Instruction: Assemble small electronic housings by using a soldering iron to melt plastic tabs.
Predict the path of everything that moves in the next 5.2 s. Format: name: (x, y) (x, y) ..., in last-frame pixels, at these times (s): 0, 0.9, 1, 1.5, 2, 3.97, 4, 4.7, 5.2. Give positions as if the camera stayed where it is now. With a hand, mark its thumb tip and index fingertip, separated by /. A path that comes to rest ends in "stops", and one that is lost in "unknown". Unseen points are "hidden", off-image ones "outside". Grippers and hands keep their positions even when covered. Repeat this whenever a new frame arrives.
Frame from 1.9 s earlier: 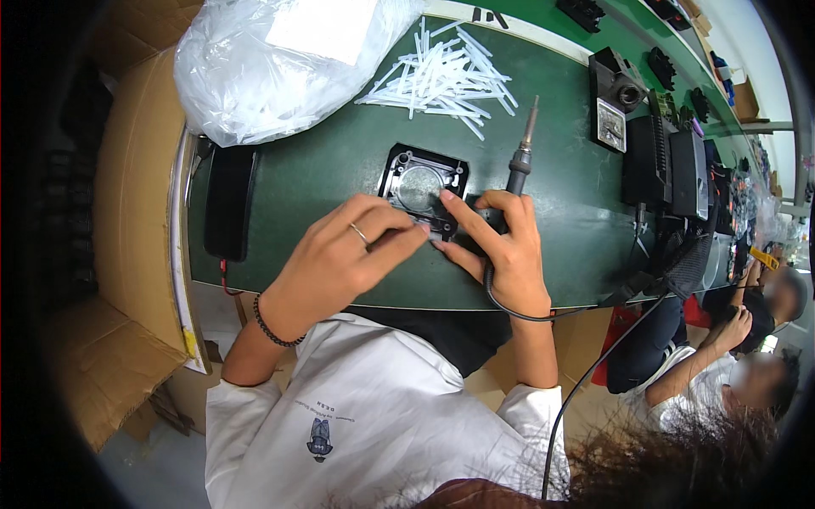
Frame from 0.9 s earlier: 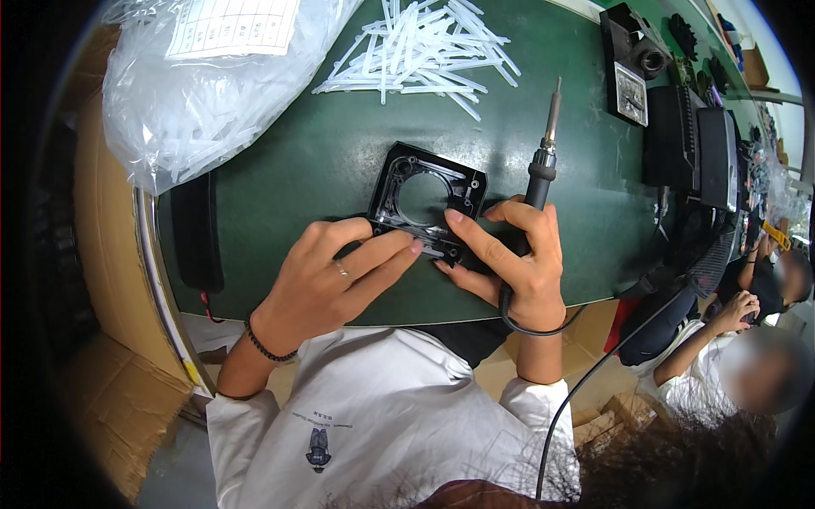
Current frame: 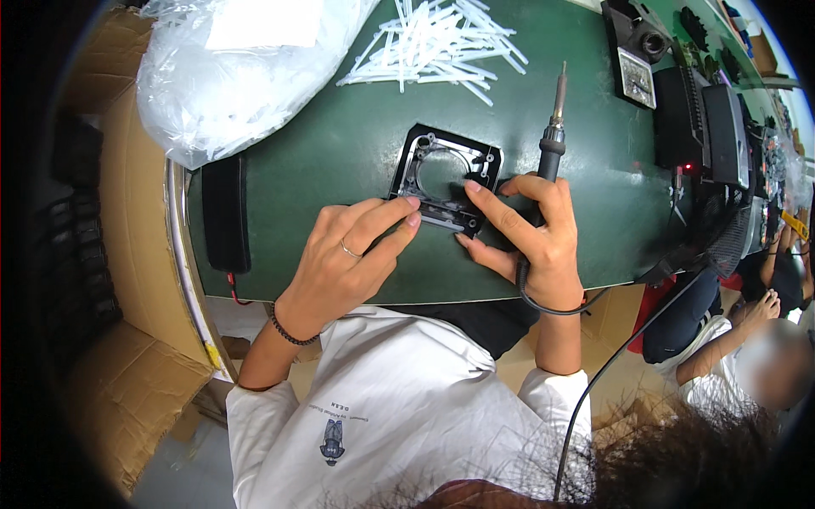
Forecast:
soldering iron: (553, 143) (564, 247) (545, 249) (535, 246) (534, 246) (531, 265) (529, 267) (521, 268) (577, 247)
black plastic housing: (444, 178) (423, 144) (422, 142) (419, 149) (418, 150) (422, 151) stops
translucent white plastic strip: (439, 219) (443, 183) (444, 184) (445, 186) (446, 186) hidden hidden hidden (447, 190)
left hand: (384, 245)/(413, 221) (408, 209)/(412, 121) (407, 215)/(412, 125) (420, 223)/(410, 128) (420, 224)/(410, 126) (418, 231)/(417, 140) (418, 231)/(417, 140) (419, 233)/(417, 140) (412, 225)/(412, 135)
right hand: (475, 237)/(470, 187) (574, 286)/(594, 282) (560, 283)/(584, 278) (543, 279)/(572, 275) (546, 282)/(570, 276) (541, 302)/(567, 289) (541, 304)/(567, 290) (531, 306)/(555, 292) (585, 299)/(604, 284)

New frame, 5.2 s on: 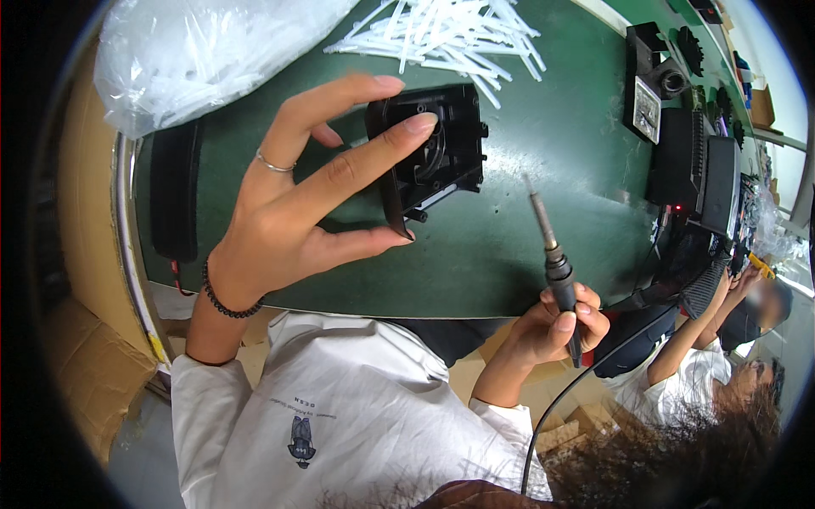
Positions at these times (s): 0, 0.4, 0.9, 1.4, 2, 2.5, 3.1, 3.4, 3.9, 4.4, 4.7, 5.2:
soldering iron: (559, 271) (624, 268) (650, 295) (696, 277) (758, 265) (718, 130) hidden hidden hidden hidden hidden (714, 110)
black plastic housing: (428, 150) (476, 142) outside stops
translucent white plastic strip: (438, 197) (446, 182) hidden hidden hidden hidden hidden hidden hidden hidden hidden hidden
left hand: (388, 230)/(411, 126) (397, 205)/(448, 97) (562, 44)/outside (306, 167)/(301, 91) unknown
right hand: (562, 326)/(581, 311) (574, 283)/(585, 285) (579, 261)/(595, 250) (650, 238)/(655, 228) (707, 204)/(705, 193) (684, 123)/(674, 100) (598, 189)/(610, 168) (585, 186)/(598, 166) (577, 173)/(590, 151) (572, 171)/(584, 149) (569, 169)/(579, 148) (565, 169)/(571, 150)

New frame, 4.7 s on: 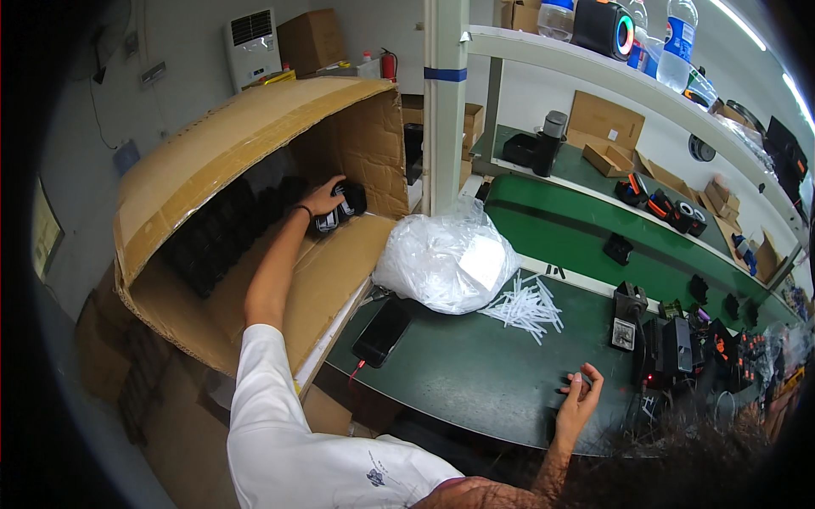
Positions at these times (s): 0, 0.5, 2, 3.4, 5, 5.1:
black plastic housing: hidden hidden (461, 363) (432, 349) stops
cardboard box flap: (229, 143) (229, 143) (229, 143) (244, 180) hidden hidden
left hand: (342, 195)/(343, 170) (352, 227)/(355, 186) (466, 368)/(480, 328) (226, 240)/(221, 223) (471, 404)/(496, 358) (476, 405)/(502, 359)
right hand: (577, 376)/(585, 366) (575, 376)/(579, 368) (544, 411)/(581, 361) (580, 397)/(600, 372) (551, 399)/(581, 364) (557, 386)/(581, 356)

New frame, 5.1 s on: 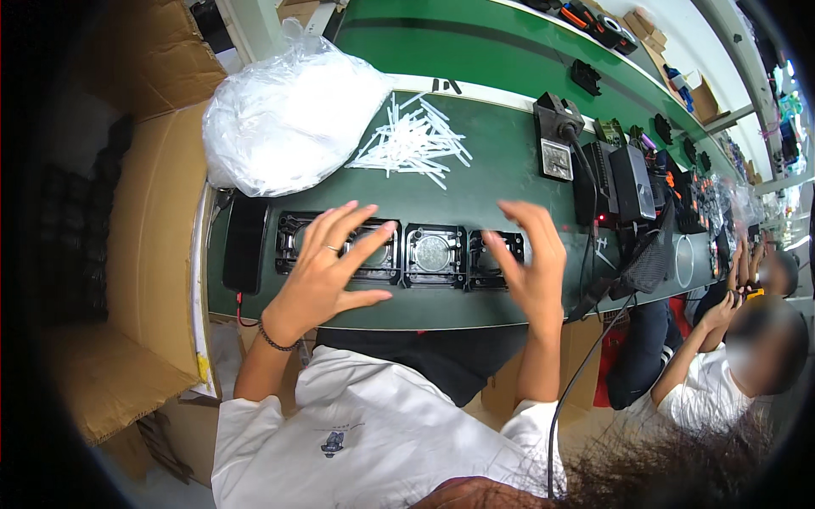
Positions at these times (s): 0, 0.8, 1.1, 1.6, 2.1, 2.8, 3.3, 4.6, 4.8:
soldering iron: (569, 132) (569, 132) (569, 132) (569, 132) (569, 132) (569, 132) (568, 138) (531, 285) (532, 287)
black plastic housing: (495, 260) (495, 260) (495, 260) (496, 263) (498, 266) (496, 259) (497, 234) (492, 215) (492, 216)
translucent white plastic strip: hidden (472, 243) (482, 273) (479, 291) (477, 297) (492, 283) (495, 260) (494, 239) (494, 240)
left hand: (384, 296)/(393, 228) (461, 255)/(466, 222) (480, 294)/(501, 247) (454, 295)/(494, 244) (453, 298)/(494, 247) (459, 294)/(493, 243) (464, 270)/(498, 213) (455, 261)/(494, 203) (454, 261)/(494, 204)
right hand: (482, 246)/(505, 201) (499, 263)/(495, 246) (509, 296)/(502, 276) (505, 308)/(488, 291) (504, 316)/(483, 296) (527, 269)/(547, 237) (582, 155)/(575, 147) (532, 308)/(551, 310) (532, 309)/(552, 310)

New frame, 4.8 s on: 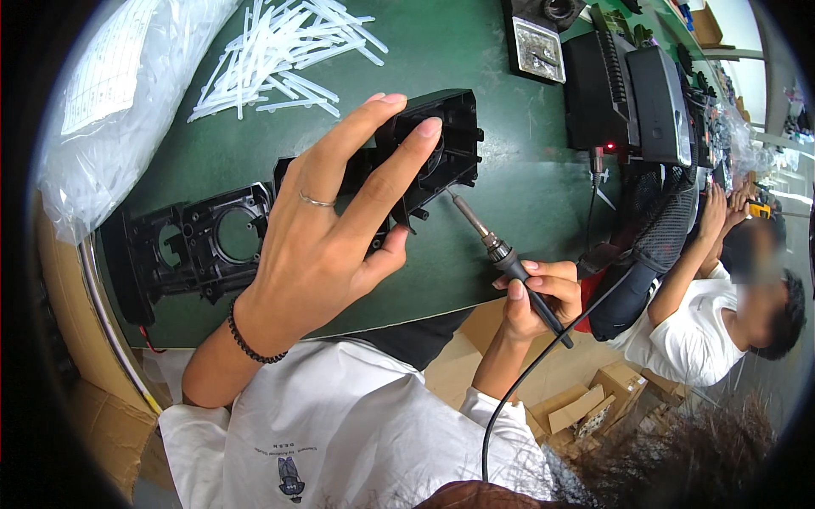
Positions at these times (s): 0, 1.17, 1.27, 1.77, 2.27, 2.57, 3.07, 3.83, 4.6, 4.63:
soldering iron: (504, 257) (493, 269) (494, 269) (505, 266) (544, 256) (554, 242) (547, 219) (469, 149) (480, 153) (481, 153)
black plastic housing: (430, 150) (431, 149) (432, 149) (432, 148) outside outside outside hidden hidden hidden
black plastic housing: (318, 193) (318, 193) (318, 193) (318, 193) (318, 193) (318, 193) (318, 193) (363, 196) stops
translucent white plastic strip: hidden hidden hidden hidden hidden hidden (311, 117) (336, 315) (343, 309) (342, 308)
right hand: (504, 280)/(533, 277) (491, 300)/(522, 290) (496, 295)/(520, 290) (507, 299)/(535, 289) (534, 275)/(554, 274) (533, 257)/(553, 257) (494, 234)/(503, 222) (394, 247)/(396, 191) (396, 254)/(404, 199) (397, 254)/(405, 200)

